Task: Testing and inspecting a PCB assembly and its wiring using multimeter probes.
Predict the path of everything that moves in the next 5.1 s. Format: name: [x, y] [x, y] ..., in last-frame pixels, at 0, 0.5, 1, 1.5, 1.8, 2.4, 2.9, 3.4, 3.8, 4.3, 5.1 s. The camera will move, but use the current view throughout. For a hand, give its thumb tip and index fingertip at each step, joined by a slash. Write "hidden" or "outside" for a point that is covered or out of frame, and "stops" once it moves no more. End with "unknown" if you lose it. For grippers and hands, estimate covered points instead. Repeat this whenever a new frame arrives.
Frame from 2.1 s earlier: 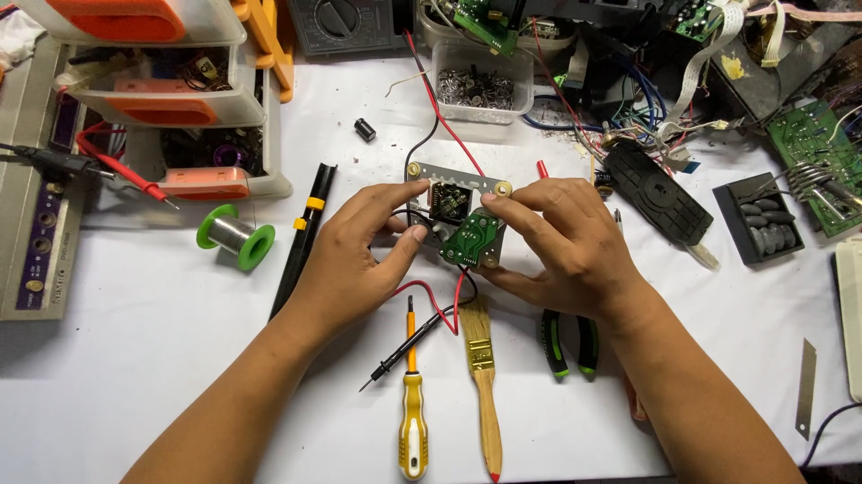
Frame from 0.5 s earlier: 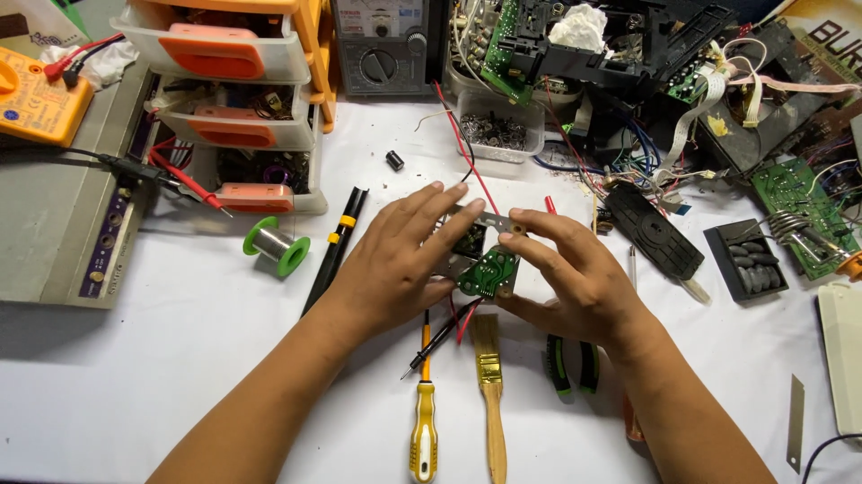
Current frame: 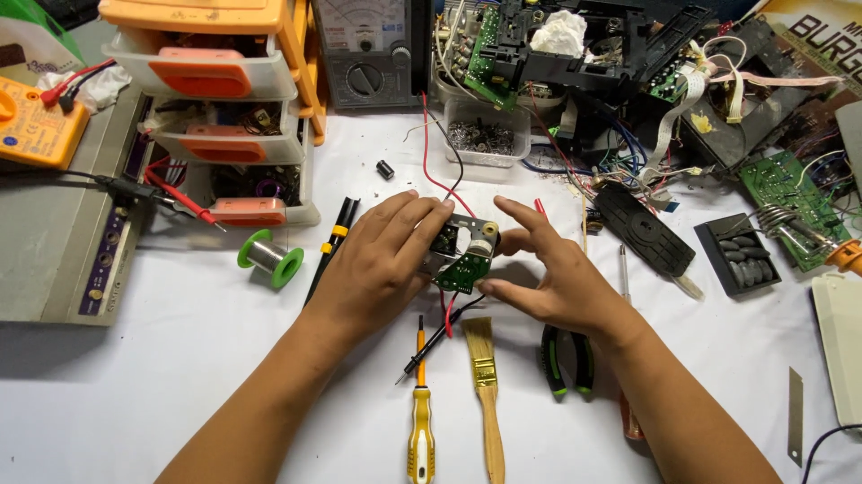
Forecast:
grey optical drive mechanism with green PCB: [461, 250] [443, 238] [403, 227] [416, 250] [424, 260] [433, 263] [438, 232] [437, 236] [427, 249] [411, 234] [401, 231]
red wire: [458, 200] [522, 226] [503, 229] stops
left hand: [412, 263]/[445, 207] [415, 251]/[430, 190] [420, 286]/[425, 208] [354, 264]/[460, 245] [378, 289]/[472, 258] [381, 284]/[470, 277] [441, 290]/[445, 228] [433, 293]/[424, 184] [405, 279]/[410, 184] [354, 233]/[444, 225] [333, 213]/[439, 227]
right hand: [486, 292]/[498, 201] [519, 237]/[522, 196] [518, 224]/[517, 204] [513, 234]/[509, 218] stops

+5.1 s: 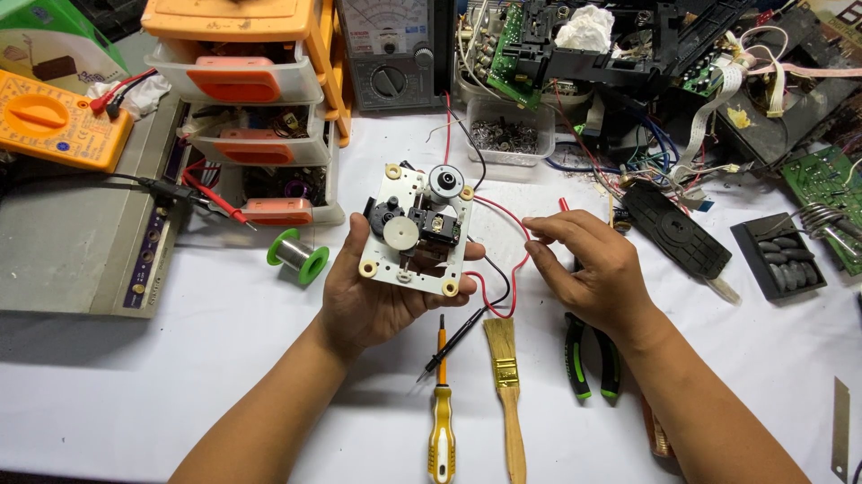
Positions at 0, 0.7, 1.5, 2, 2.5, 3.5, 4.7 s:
grey optical drive mechanism with green PCB: [418, 230] [494, 275] [490, 336] [481, 404] [490, 405] [490, 387] [472, 309]
left hand: [352, 212]/[455, 225] [492, 349]/[472, 211] [519, 406]/[518, 261] [489, 372]/[500, 361] [481, 352]/[487, 365] [496, 353]/[497, 360] [452, 351]/[455, 239]
right hand: [530, 238]/[524, 220] [519, 275]/[523, 226] [504, 329]/[518, 310] [496, 410]/[509, 407] [518, 382]/[534, 421] [519, 399]/[524, 414] [515, 320]/[498, 264]

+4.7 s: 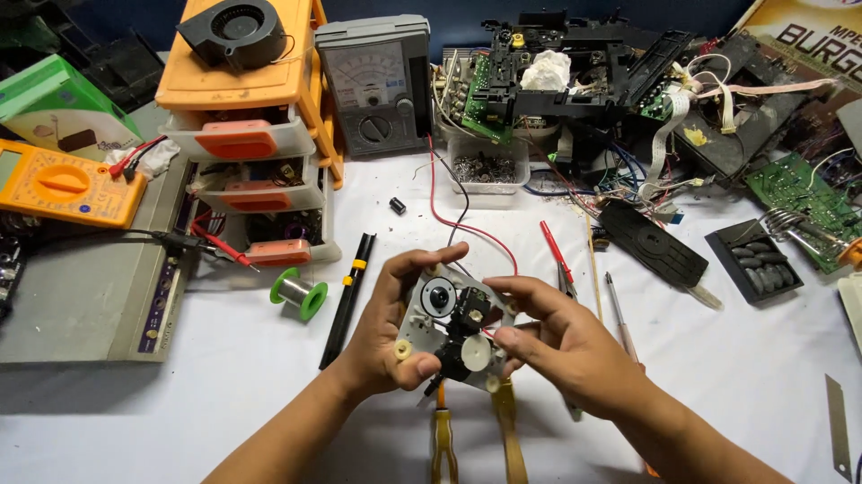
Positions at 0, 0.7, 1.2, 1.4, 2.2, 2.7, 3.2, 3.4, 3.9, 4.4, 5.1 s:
grey optical drive mechanism with green PCB: [457, 327] [494, 333] [495, 330] [494, 328] [497, 332] [495, 331] [480, 314] [486, 309] [496, 292] [503, 306] [505, 321]
left hand: [437, 363]/[436, 265] [472, 371]/[464, 284] [469, 359]/[463, 285] [455, 324]/[465, 287] [457, 323]/[464, 292] [460, 322]/[464, 294] [434, 292]/[445, 286] [428, 288]/[451, 278] [444, 307]/[449, 269] [446, 321]/[444, 260] [453, 325]/[452, 264]
right hand: [499, 334]/[481, 285] [537, 311]/[521, 292] [533, 306]/[513, 294] [532, 307]/[513, 297] [528, 315]/[510, 306] [528, 311]/[507, 304] [515, 347]/[489, 284] [507, 334]/[496, 281] [544, 302]/[510, 273] [547, 336]/[526, 265] [521, 386]/[539, 288]

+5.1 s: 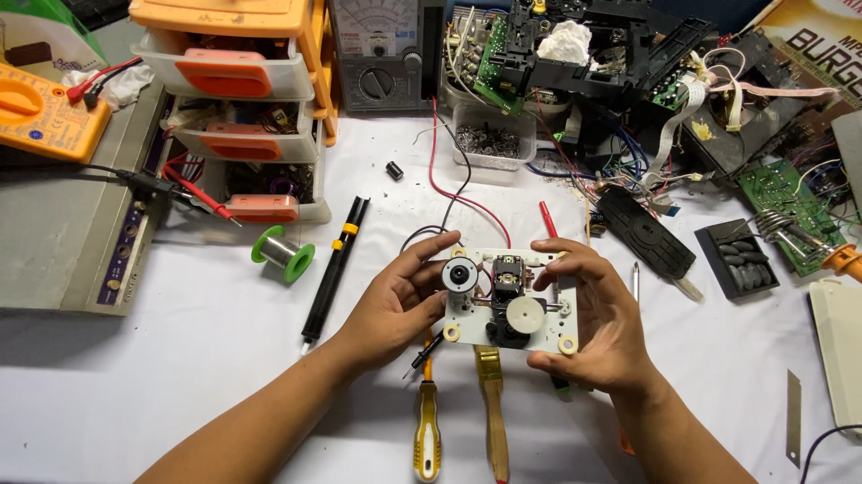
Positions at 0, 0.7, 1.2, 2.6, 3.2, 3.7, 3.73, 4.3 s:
grey optical drive mechanism with green PCB: [510, 298] [504, 290] [500, 284] [503, 280] [503, 293] [483, 257] stops
left hand: [455, 299]/[457, 236] [451, 282]/[473, 262] [444, 278]/[463, 258] [454, 312]/[472, 253] [455, 322]/[479, 273] [445, 303]/[450, 233] [442, 300]/[444, 233] [445, 295]/[441, 233]
right hand: [523, 365]/[550, 267] [519, 354]/[556, 233] [514, 345]/[540, 224] [515, 334]/[542, 227] [512, 357]/[558, 234] [525, 307]/[551, 233] [527, 299]/[546, 240] [526, 284]/[520, 286]

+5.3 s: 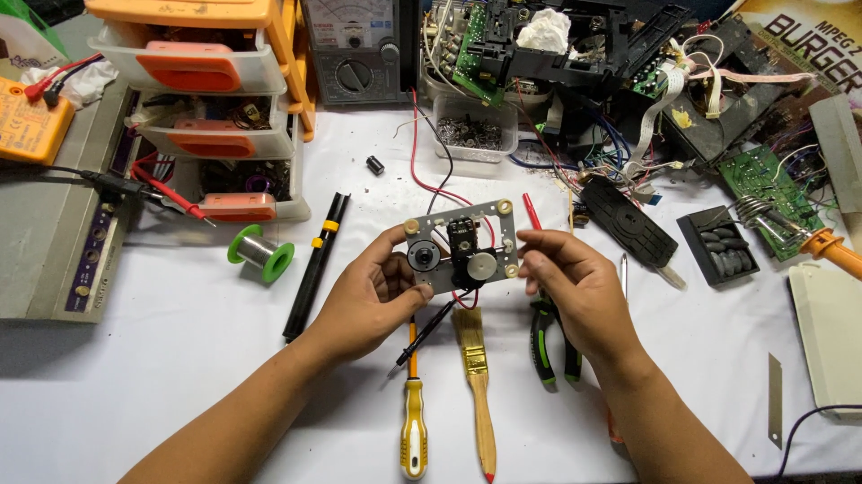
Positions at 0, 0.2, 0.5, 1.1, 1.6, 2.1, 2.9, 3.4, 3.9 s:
left hand: [424, 292]/[421, 229] [425, 291]/[420, 228] [425, 297]/[426, 235] [406, 256]/[407, 203] [445, 286]/[433, 256] [444, 287]/[435, 260] [443, 290]/[440, 253] [440, 287]/[439, 249] [440, 288]/[440, 246]
right hand: [531, 256]/[522, 236] [548, 242]/[530, 257] [539, 251]/[541, 214] [517, 264]/[501, 259] [520, 261]/[504, 256] [519, 262]/[503, 258] [523, 261]/[505, 257] stops

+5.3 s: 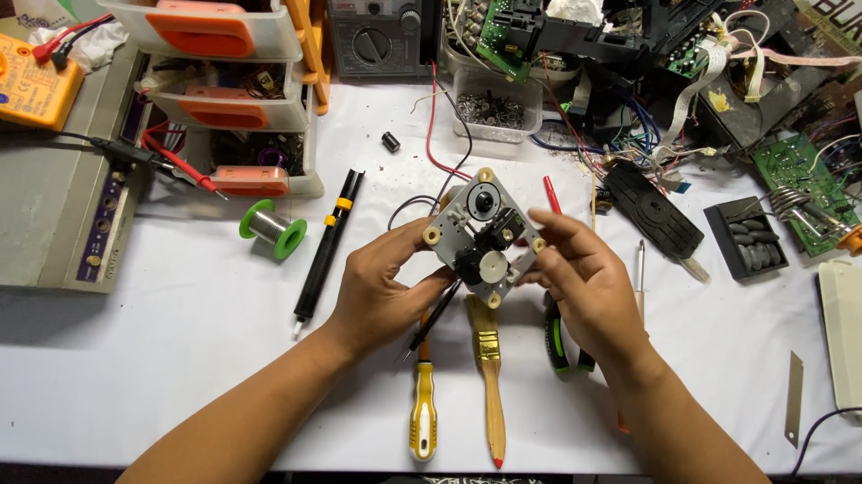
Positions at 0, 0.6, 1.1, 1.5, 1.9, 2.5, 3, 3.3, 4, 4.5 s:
grey optical drive mechanism with green PCB: [485, 237] [496, 232] [498, 232] [499, 233] [500, 232] [499, 232] [500, 230] [499, 231] [493, 248] [484, 263]
left hand: [453, 264]/[451, 221] [477, 272]/[469, 231] [477, 274]/[470, 229] [478, 270]/[471, 225] [477, 270]/[471, 226] [477, 269]/[470, 230] [477, 268]/[472, 229] [475, 270]/[470, 232] [456, 265]/[469, 203] [447, 276]/[469, 214]
right hand: [544, 252]/[535, 216] [510, 279]/[519, 244] [512, 274]/[517, 245] [511, 275]/[518, 247] [512, 277]/[519, 249] [513, 275]/[519, 247] [513, 275]/[519, 247] [513, 276]/[519, 246] [518, 271]/[523, 224] [511, 287]/[506, 250]

